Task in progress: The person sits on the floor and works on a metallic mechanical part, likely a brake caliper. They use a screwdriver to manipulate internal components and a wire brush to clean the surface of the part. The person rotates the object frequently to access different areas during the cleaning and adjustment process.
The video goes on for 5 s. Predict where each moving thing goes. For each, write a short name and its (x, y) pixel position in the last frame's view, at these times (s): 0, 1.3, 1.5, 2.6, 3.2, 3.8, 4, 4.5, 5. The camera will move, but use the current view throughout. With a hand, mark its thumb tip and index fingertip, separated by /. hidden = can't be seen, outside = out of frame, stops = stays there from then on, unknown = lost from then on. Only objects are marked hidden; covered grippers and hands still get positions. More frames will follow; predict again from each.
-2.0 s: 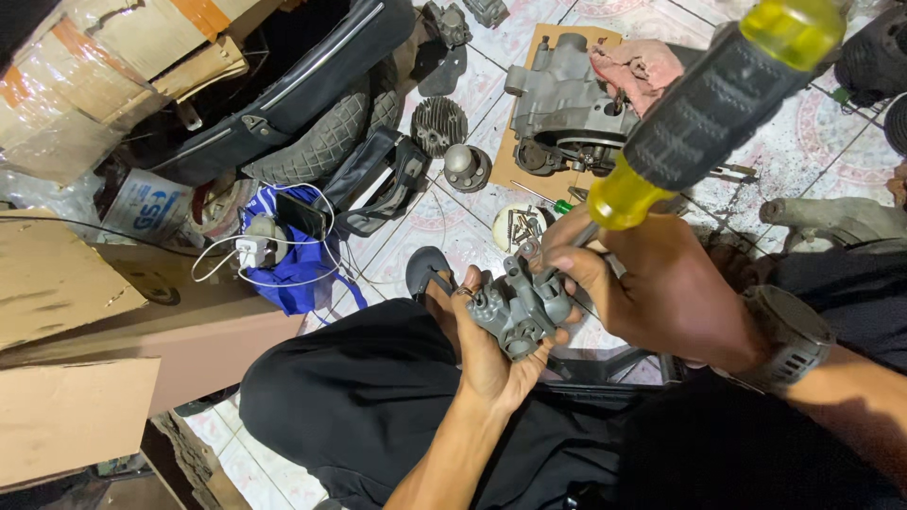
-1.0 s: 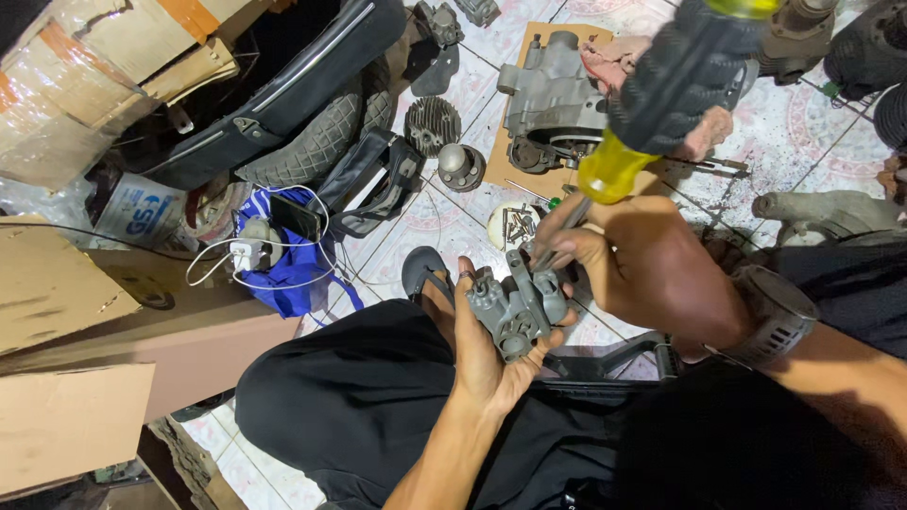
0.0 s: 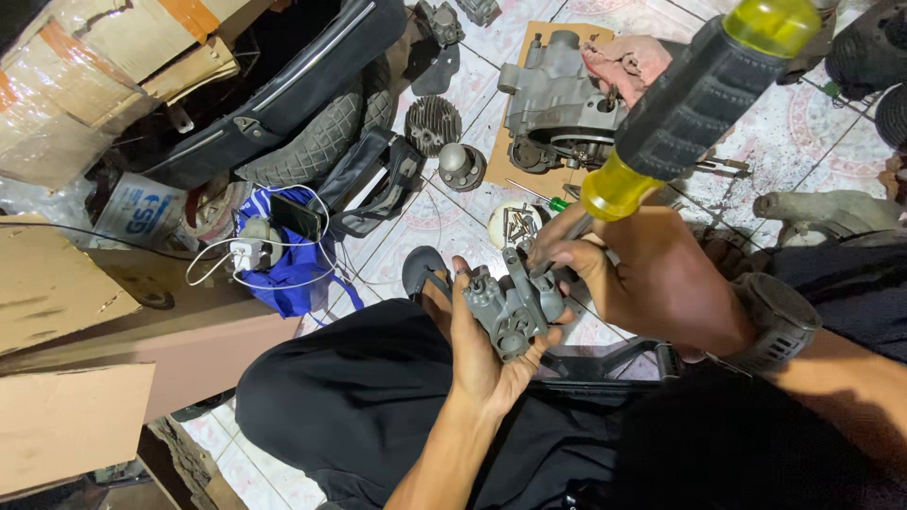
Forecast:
grey metal carburetor body: (512, 305) (495, 290) (489, 288) (487, 293) (482, 293) (481, 291) (484, 291) (491, 289) (493, 288)
large yellow and black screwdriver: (642, 162) (650, 402) (628, 411) (611, 430) (608, 430) (611, 422) (647, 408) (669, 338) (638, 344)
left hand: (459, 271)/(546, 269) (445, 277)/(517, 253) (434, 276)/(509, 251) (430, 288)/(499, 253) (426, 287)/(489, 250) (430, 286)/(492, 250) (429, 283)/(504, 252) (441, 274)/(511, 269) (442, 261)/(511, 258)
right hand: (563, 241)/(548, 262) (561, 345)/(542, 302) (550, 323)/(527, 300) (555, 345)/(520, 316) (564, 357)/(518, 312) (555, 351)/(517, 308) (542, 327)/(528, 307) (535, 308)/(522, 318) (520, 316)/(518, 315)

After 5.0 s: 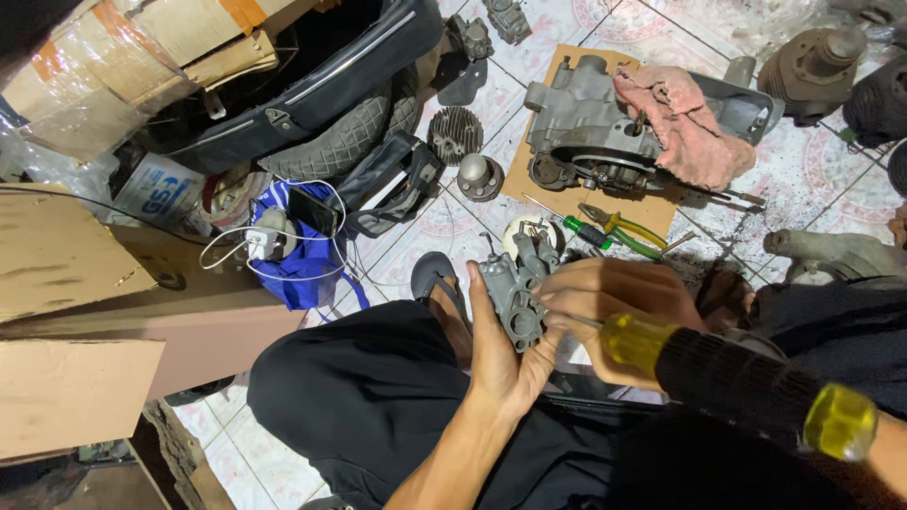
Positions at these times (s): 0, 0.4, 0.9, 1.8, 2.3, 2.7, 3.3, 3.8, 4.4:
large yellow and black screwdriver: (669, 354) (644, 333) (699, 256) (656, 324) (681, 312) (659, 335) (667, 295) (669, 307) (691, 282)
left hand: (469, 262)/(536, 265) (471, 252)/(530, 261) (466, 252)/(532, 262) (471, 259)/(519, 257) (469, 261)/(526, 259) (473, 259)/(525, 259) (476, 261)/(530, 257) (477, 265)/(538, 263) (477, 264)/(540, 266)
right hand: (552, 318)/(549, 318) (544, 304)/(544, 304) (570, 287)/(561, 289) (541, 287)/(535, 293) (544, 283)/(539, 278) (543, 277)/(535, 278) (536, 280)/(538, 287) (536, 283)/(538, 280) (555, 285)/(556, 292)

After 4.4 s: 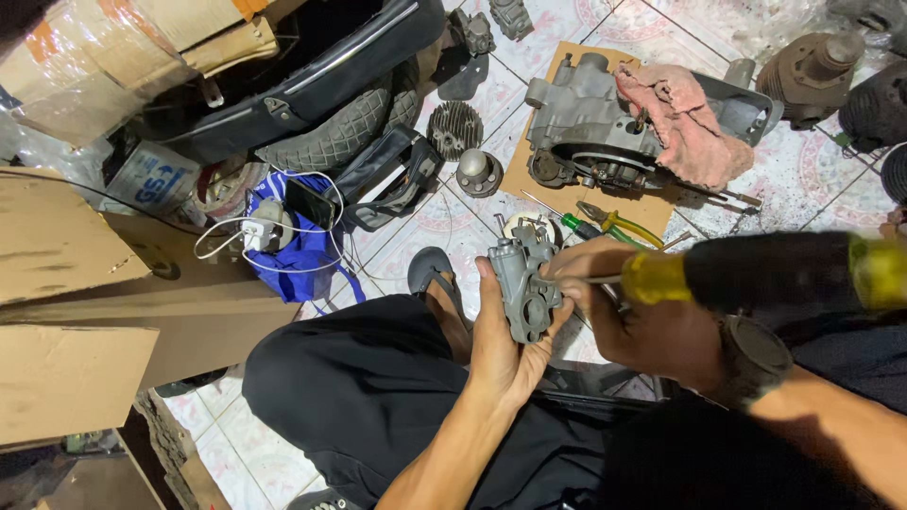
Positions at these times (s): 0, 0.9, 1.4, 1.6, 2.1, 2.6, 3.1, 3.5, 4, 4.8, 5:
grey metal carburetor body: (523, 286) (523, 286) (517, 284) (511, 284) (409, 260) (400, 263) (416, 256) (422, 258) (428, 268) stops
large yellow and black screwdriver: (689, 275) (690, 280) (704, 230) (756, 222) (657, 154) (592, 219) (585, 203) stops
left hand: (475, 257)/(538, 259) (482, 265)/(530, 256) (477, 265)/(531, 256) (469, 264)/(532, 254) (366, 258)/(426, 234) (354, 253)/(415, 243) (369, 241)/(428, 237) (378, 243)/(433, 237) (382, 255)/(430, 248) (388, 263)/(432, 250) (400, 266)/(430, 250)
right hand: (555, 277)/(555, 283) (576, 287)/(555, 282) (584, 278)/(575, 279) (612, 261)/(591, 259) (621, 242)/(618, 218) (651, 272)/(637, 255) (626, 263)/(623, 257) (617, 246)/(626, 252) (574, 217)/(586, 226) (542, 215)/(538, 213) (544, 207)/(537, 206)

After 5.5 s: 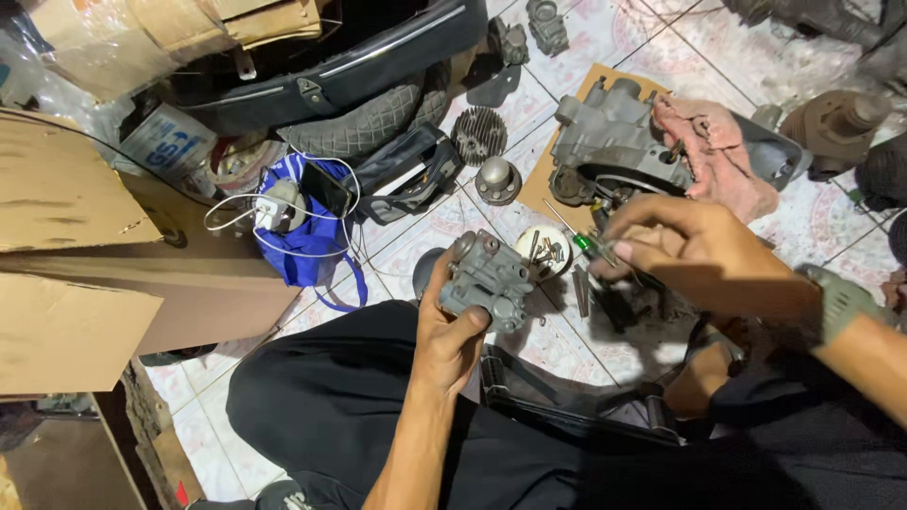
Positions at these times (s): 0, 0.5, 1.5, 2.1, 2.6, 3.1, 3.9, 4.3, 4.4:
grey metal carburetor body: (486, 280) (514, 303) (528, 303) stops
small metal plunger with brass tip: (607, 255) (606, 293) (610, 305) (610, 297) stops
left hand: (480, 315)/(471, 245) (517, 339)/(496, 262) (533, 341)/(506, 259) (540, 341)/(508, 260) (543, 337)/(507, 259) (546, 345)/(496, 262) (553, 348)/(502, 261) stops
right hand: (623, 253)/(607, 242) (626, 320)/(614, 289) (620, 322)/(599, 297) (622, 320)/(597, 292) (613, 318)/(601, 278) stops

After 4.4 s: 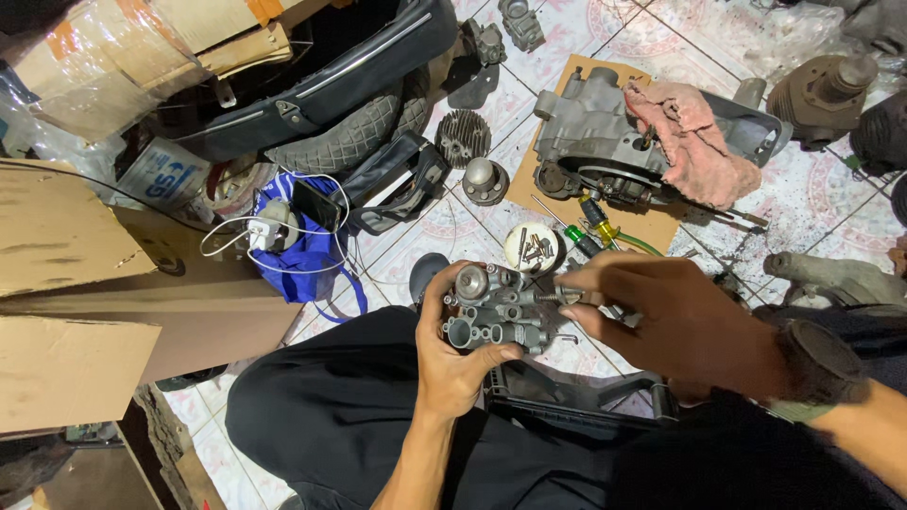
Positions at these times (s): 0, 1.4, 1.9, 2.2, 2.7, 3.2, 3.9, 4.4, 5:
grey metal carburetor body: (495, 309) (503, 312) (506, 311) (507, 303) (506, 290) (439, 263) (417, 268) stops
small metal plunger with brass tip: (565, 296) (559, 302) (556, 302) (558, 295) (554, 284) (583, 220) (567, 241) hidden hidden
left hand: (517, 351)/(469, 270) (522, 351)/(477, 271) (524, 349)/(480, 272) (532, 345)/(484, 266) (525, 318)/(483, 253) (432, 279)/(425, 238) (394, 270)/(405, 257) (403, 275)/(414, 264) (402, 278)/(409, 263)
right hand: (571, 318)/(557, 283) (558, 321)/(553, 285) (560, 321)/(549, 286) (559, 308)/(553, 294) (552, 292)/(539, 283) (593, 226)/(576, 212) (563, 242)/(555, 239) (529, 259)/(531, 263) (522, 263)/(528, 262)

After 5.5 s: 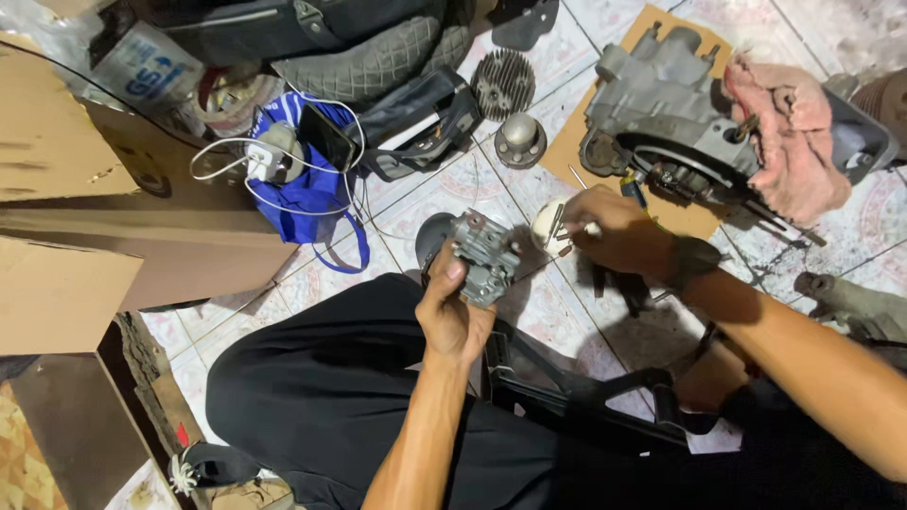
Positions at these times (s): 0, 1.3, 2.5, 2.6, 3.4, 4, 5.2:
grey metal carburetor body: (483, 256) (562, 304) (530, 283) (531, 284) (555, 300) (552, 302) (541, 289)
small metal screw: (563, 234) (630, 316) (638, 288) (630, 280) (626, 309) (611, 308) (629, 280)
left hand: (461, 266)/(470, 239) (564, 330)/(546, 261) (520, 303)/(508, 244) (523, 306)/(510, 248) (558, 332)/(529, 256) (561, 335)/(530, 261) (538, 313)/(515, 252)
right hand: (560, 229)/(563, 224) (642, 318)/(633, 318) (660, 301)/(651, 267) (653, 303)/(644, 262) (639, 311)/(635, 312) (616, 313)/(616, 309) (651, 262)/(638, 248)

